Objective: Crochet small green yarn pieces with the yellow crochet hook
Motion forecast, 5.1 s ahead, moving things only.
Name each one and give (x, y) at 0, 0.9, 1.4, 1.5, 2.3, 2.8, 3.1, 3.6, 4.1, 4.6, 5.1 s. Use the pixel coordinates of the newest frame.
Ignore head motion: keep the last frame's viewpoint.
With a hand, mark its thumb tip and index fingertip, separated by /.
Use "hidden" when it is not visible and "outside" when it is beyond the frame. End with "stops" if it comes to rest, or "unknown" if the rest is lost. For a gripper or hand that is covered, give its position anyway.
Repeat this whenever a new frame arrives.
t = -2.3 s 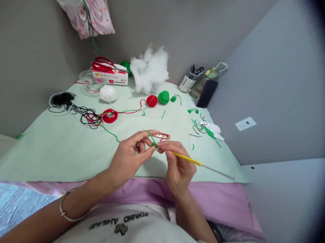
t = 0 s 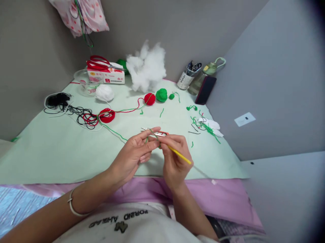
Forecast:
yellow crochet hook: (180, 155) (194, 143) (187, 154) (194, 142) (193, 143) (196, 152) (190, 163) (196, 157) (190, 168) (191, 158) (167, 170)
small green crochet piece with yarn: (159, 144) (154, 139) (159, 145) (156, 141) (157, 144) (157, 144) (156, 143) (157, 143) stops
left hand: (164, 141)/(163, 128) (159, 138)/(161, 129) (162, 143)/(165, 134) (159, 141)/(163, 132) (158, 145)/(163, 133) (156, 145)/(163, 134) (156, 145)/(160, 131) (159, 143)/(160, 131) (161, 143)/(162, 132) stops
right hand: (163, 143)/(158, 139) (178, 139)/(171, 139) (172, 145)/(167, 140) (181, 139)/(174, 139) (180, 141)/(172, 142) (176, 148)/(168, 146) (171, 153)/(163, 150) (175, 149)/(167, 148) (170, 155)/(163, 151) (172, 150)/(165, 146) (163, 151)/(156, 145)

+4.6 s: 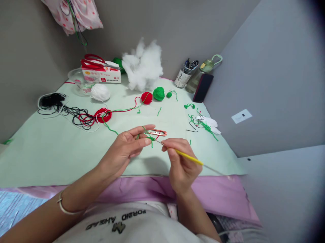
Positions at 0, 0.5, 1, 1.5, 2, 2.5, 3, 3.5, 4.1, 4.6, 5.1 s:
yellow crochet hook: (187, 156) (164, 169) (188, 146) (191, 144) (193, 146) (194, 146) (187, 143) (187, 139) (185, 164) (185, 148) (190, 144)
left hand: (156, 139)/(157, 128) (158, 140)/(161, 131) (160, 142)/(162, 133) (156, 144)/(161, 134) (158, 139)/(161, 130) (157, 139)/(160, 133) (157, 141)/(155, 128) (157, 142)/(158, 129) (154, 144)/(153, 127) (159, 142)/(161, 130) (158, 139)/(160, 132)
right hand: (168, 149)/(161, 145) (159, 150)/(152, 144) (168, 140)/(162, 139) (176, 141)/(168, 141) (175, 143)/(167, 141) (174, 142)/(167, 140) (171, 140)/(165, 140) (176, 138)/(168, 141) (163, 154)/(154, 151) (170, 143)/(162, 142) (173, 139)/(166, 139)

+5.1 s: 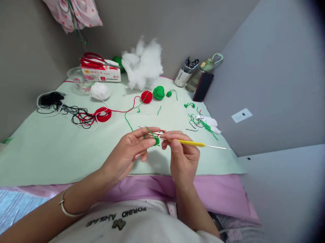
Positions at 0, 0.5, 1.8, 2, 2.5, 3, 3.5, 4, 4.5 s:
yellow crochet hook: (190, 143) (189, 144) (183, 142) (186, 147) (192, 143) (172, 172) (167, 167) (187, 145) (185, 137)
left hand: (158, 138)/(160, 131) (159, 140)/(160, 126) (161, 143)/(162, 132) (159, 142)/(160, 130) (158, 143)/(160, 131) (159, 142)/(162, 133) (160, 139)/(162, 132) (159, 140)/(160, 130) (158, 146)/(165, 136)
right hand: (173, 138)/(165, 138) (173, 138)/(167, 138) (171, 137)/(164, 140) (168, 141)/(162, 141) (178, 141)/(170, 143) (160, 152)/(154, 146) (160, 149)/(154, 142) (169, 140)/(161, 138) (180, 133)/(172, 138)

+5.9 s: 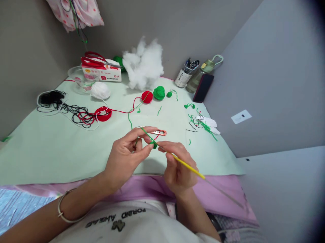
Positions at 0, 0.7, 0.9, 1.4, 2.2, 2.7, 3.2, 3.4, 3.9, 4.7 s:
yellow crochet hook: (187, 165) (183, 154) (189, 152) (188, 141) (190, 153) (175, 160) (188, 142) (188, 141) (189, 141) (188, 148)
right hand: (165, 155)/(158, 147) (163, 145)/(157, 140) (169, 145)/(163, 141) (176, 138)/(167, 139) (168, 146)/(161, 142) (164, 145)/(158, 140) (175, 138)/(167, 139) (175, 138)/(167, 139) (176, 140)/(168, 141) (173, 142)/(163, 142)

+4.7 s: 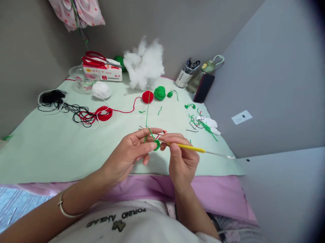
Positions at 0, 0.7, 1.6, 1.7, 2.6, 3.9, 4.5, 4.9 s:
yellow crochet hook: (189, 148) (190, 147) (190, 157) (187, 158) (175, 161) (177, 112) (179, 108) (172, 114)
small green crochet piece with yarn: (157, 144) (158, 142) (155, 140) (154, 140) (156, 143) (156, 116) (152, 118) (156, 118)
left hand: (159, 141)/(163, 131) (161, 143)/(163, 134) (156, 140)/(157, 124) (156, 140)/(157, 125) (158, 138)/(162, 131) (159, 114)/(159, 107) (157, 115)/(161, 108) (157, 116)/(157, 107)
right hand: (174, 142)/(165, 141) (172, 140)/(165, 139) (170, 148)/(162, 144) (168, 149)/(160, 144) (164, 146)/(157, 140) (168, 109)/(160, 111) (173, 105)/(166, 110) (160, 112)/(156, 113)

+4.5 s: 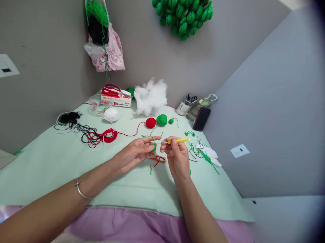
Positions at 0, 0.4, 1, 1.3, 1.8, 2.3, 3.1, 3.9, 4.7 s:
yellow crochet hook: (178, 141) (172, 146) (163, 148) (162, 150) (162, 149) (163, 150) (163, 152) (162, 152) (163, 157)
small green crochet piece with yarn: (154, 147) (157, 147) (150, 146) (149, 147) (150, 146) (150, 147) (150, 148) (148, 148) (149, 152)
left hand: (158, 146)/(162, 138) (158, 146)/(159, 136) (151, 146)/(152, 135) (145, 146)/(149, 142) (147, 144)/(151, 138) (149, 149)/(148, 153) (150, 145)/(148, 149) (144, 145)/(141, 148) (146, 146)/(141, 150)
right hand: (172, 138)/(167, 141) (161, 143)/(157, 142) (151, 146)/(152, 144) (150, 148)/(153, 147) (151, 146)/(152, 144) (152, 147)/(154, 146) (150, 149)/(153, 147) (150, 151)/(152, 148) (150, 153)/(153, 152)

